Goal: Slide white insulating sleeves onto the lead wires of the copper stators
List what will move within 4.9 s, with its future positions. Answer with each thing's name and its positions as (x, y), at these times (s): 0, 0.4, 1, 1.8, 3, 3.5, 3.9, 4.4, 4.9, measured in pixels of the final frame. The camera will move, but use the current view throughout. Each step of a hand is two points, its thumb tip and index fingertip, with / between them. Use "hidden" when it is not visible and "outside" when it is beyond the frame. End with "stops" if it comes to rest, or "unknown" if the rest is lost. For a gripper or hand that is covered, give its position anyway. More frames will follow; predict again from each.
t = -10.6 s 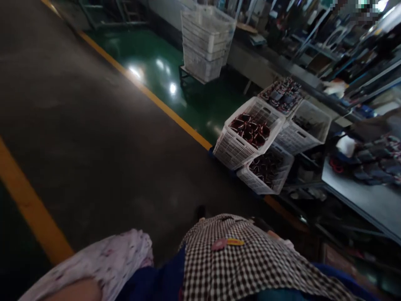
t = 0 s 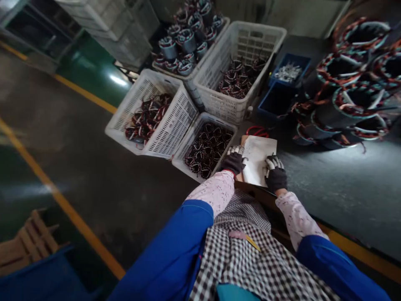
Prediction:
white paper notepad: (258, 160) (257, 159) (264, 168) (273, 172) stops
white pen: hidden hidden hidden hidden hidden hidden (295, 161) (289, 163) (287, 163)
left hand: (243, 163)/(240, 155) (243, 161)/(241, 151) (249, 170)/(245, 163) (258, 166)/(265, 162) (262, 165)/(266, 163) (263, 164)/(266, 162) (264, 163)/(266, 159) (261, 165)/(264, 161) (260, 166)/(263, 161)
right hand: (265, 167)/(262, 160) (265, 168)/(263, 160) (271, 176)/(269, 167) (277, 184)/(275, 173) (282, 181)/(277, 172) unknown

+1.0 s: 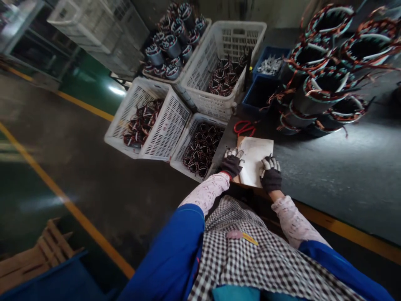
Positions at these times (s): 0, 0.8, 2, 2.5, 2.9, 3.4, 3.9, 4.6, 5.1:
white paper notepad: (254, 161) (263, 165) stops
left hand: (241, 165)/(237, 159) (249, 161)/(256, 156) (252, 159)/(257, 157) stops
right hand: (262, 169)/(261, 161) (269, 176)/(266, 166) (274, 173)/(269, 165) unknown

